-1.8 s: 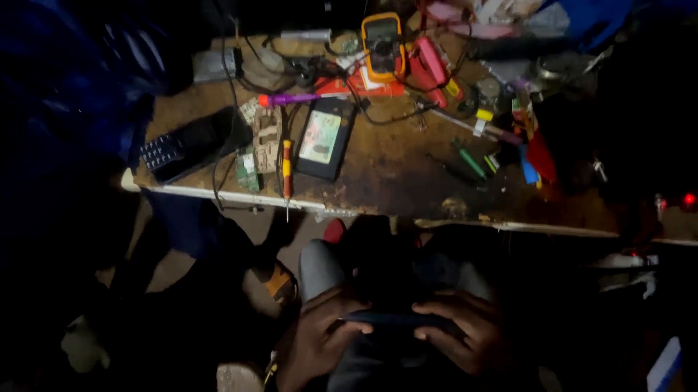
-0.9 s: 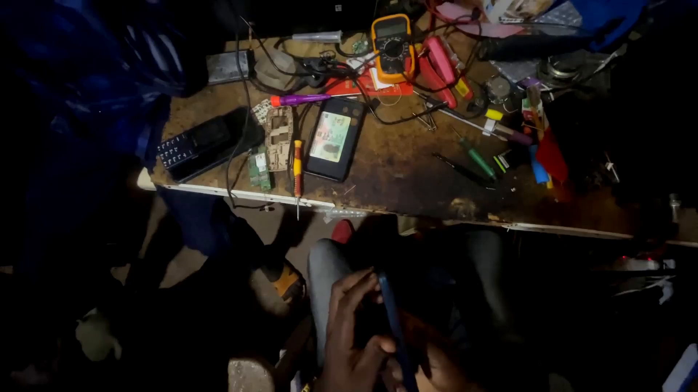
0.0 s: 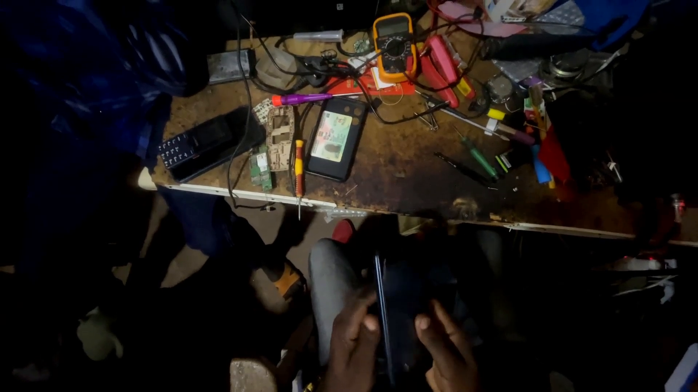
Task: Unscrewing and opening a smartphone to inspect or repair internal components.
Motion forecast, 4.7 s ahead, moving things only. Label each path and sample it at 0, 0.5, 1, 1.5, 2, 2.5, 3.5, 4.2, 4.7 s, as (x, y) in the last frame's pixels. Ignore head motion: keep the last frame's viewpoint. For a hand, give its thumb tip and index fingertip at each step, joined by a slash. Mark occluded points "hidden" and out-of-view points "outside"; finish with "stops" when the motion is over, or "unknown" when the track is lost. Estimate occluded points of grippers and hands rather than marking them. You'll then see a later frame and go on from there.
dark blue touchscreen smartphone: (401, 320) (397, 305) (349, 272) (335, 249) (331, 250) (355, 302) (354, 304) (342, 301) (350, 295)
black charging cable: (401, 121) (401, 121) (401, 121) (403, 123) (427, 78) (414, 84) (338, 117) (346, 130) (323, 152)
left hand: (374, 311)/(403, 292) (376, 295)/(396, 314) (315, 263)/(381, 254) (294, 239)/(364, 234) (286, 248)/(360, 234) (364, 340)/(353, 251) (359, 304)/(375, 263) (342, 347)/(377, 262) (324, 313)/(380, 268)
right hand: (421, 314)/(402, 290) (409, 310)/(402, 294) (439, 164)/(430, 171) (443, 130)/(424, 108) (455, 79)/(454, 70) (550, 192)/(517, 171) (377, 302)/(354, 281) (378, 261)/(374, 255) (391, 243)/(347, 227)

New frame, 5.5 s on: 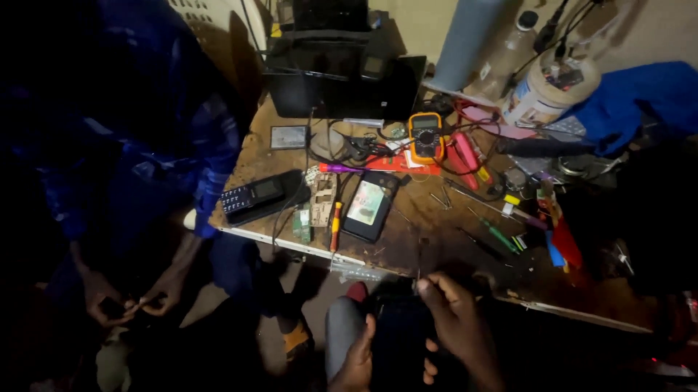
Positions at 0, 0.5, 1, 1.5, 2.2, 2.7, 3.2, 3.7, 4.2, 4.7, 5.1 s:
dark blue touchscreen smartphone: (399, 343) (394, 342) (383, 328) (357, 309) (353, 267) (366, 239) stops
black charging cable: (418, 242) (409, 237) (393, 235) (357, 221) (347, 184) (370, 176) (374, 176) stops
left hand: (368, 315)/(431, 346) (367, 311)/(416, 332) (351, 305)/(375, 299) (322, 289)/(379, 285) (323, 245)/(349, 246) (342, 217)/(348, 237) (350, 213)/(354, 206) (357, 216)/(357, 225) (349, 267)/(348, 253) (365, 281)/(347, 256) (369, 282)/(346, 250)
right hand: (424, 282)/(422, 301) (407, 282)/(409, 299) (424, 304)/(414, 301) (428, 241)/(427, 243) (390, 213)/(396, 204) (395, 234)/(397, 222) (393, 236)/(395, 226) (399, 235)/(396, 225) (397, 234)/(395, 225) stops

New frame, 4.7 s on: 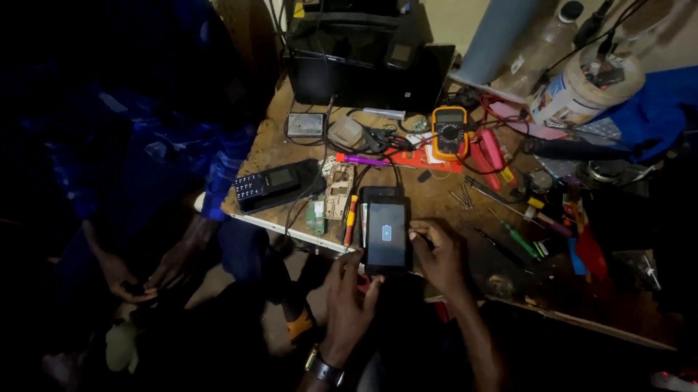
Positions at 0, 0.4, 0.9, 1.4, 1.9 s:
left hand: (381, 278)/(363, 251) (384, 280)/(362, 245) (378, 275)/(360, 241) (360, 329)/(364, 323) outside
right hand: (416, 234)/(412, 223) (412, 235)/(411, 222) (411, 235)/(410, 218) (427, 235)/(421, 234) (388, 347)/(379, 354)

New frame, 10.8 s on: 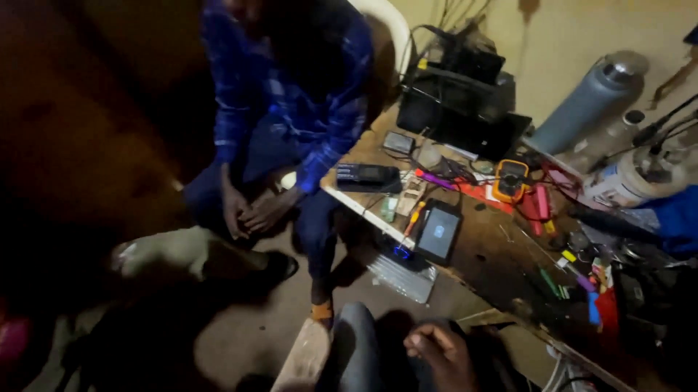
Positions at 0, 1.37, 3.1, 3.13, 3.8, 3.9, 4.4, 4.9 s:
left hand: (319, 381)/(322, 383) (360, 18)/(367, 56) (366, 190)/(380, 219) (366, 190)/(380, 219) (424, 239)/(427, 238) (428, 239)/(430, 234) (427, 247)/(427, 245) (423, 262)/(428, 257)
right hand: (415, 337)/(411, 346) (527, 37)/(505, 75) (439, 235)/(457, 230) (432, 242)/(459, 237) (416, 233)/(469, 219) (415, 230)/(468, 214) (418, 235)/(467, 224) (417, 241)/(473, 215)

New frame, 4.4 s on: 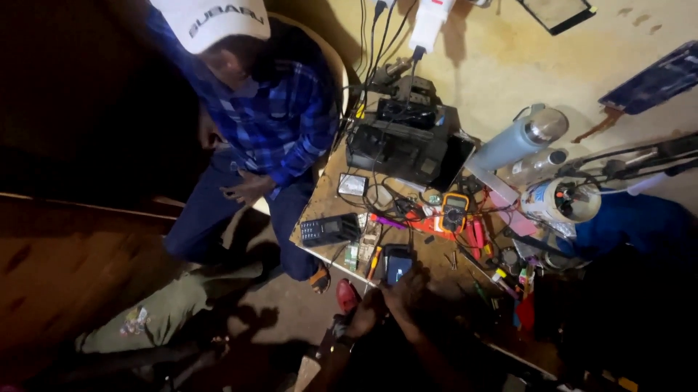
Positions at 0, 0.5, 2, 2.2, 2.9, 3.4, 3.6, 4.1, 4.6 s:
dark blue touchscreen smartphone: (398, 270) (401, 275) (459, 199) (450, 189) (456, 181) (463, 181) (463, 181) hidden hidden
left hand: (387, 296)/(388, 289) (387, 296)/(392, 287) (357, 304)/(358, 307) (353, 293)/(355, 314) (355, 311)/(351, 306) (333, 311)/(338, 314) (301, 323)/(307, 322) outside outside
right hand: (381, 272)/(420, 257) (380, 284)/(422, 258) (469, 216)/(453, 177) (458, 209)/(445, 171) (467, 198)/(445, 166) (443, 235)/(439, 235) (365, 298)/(368, 300) (235, 368)/(231, 367) outside

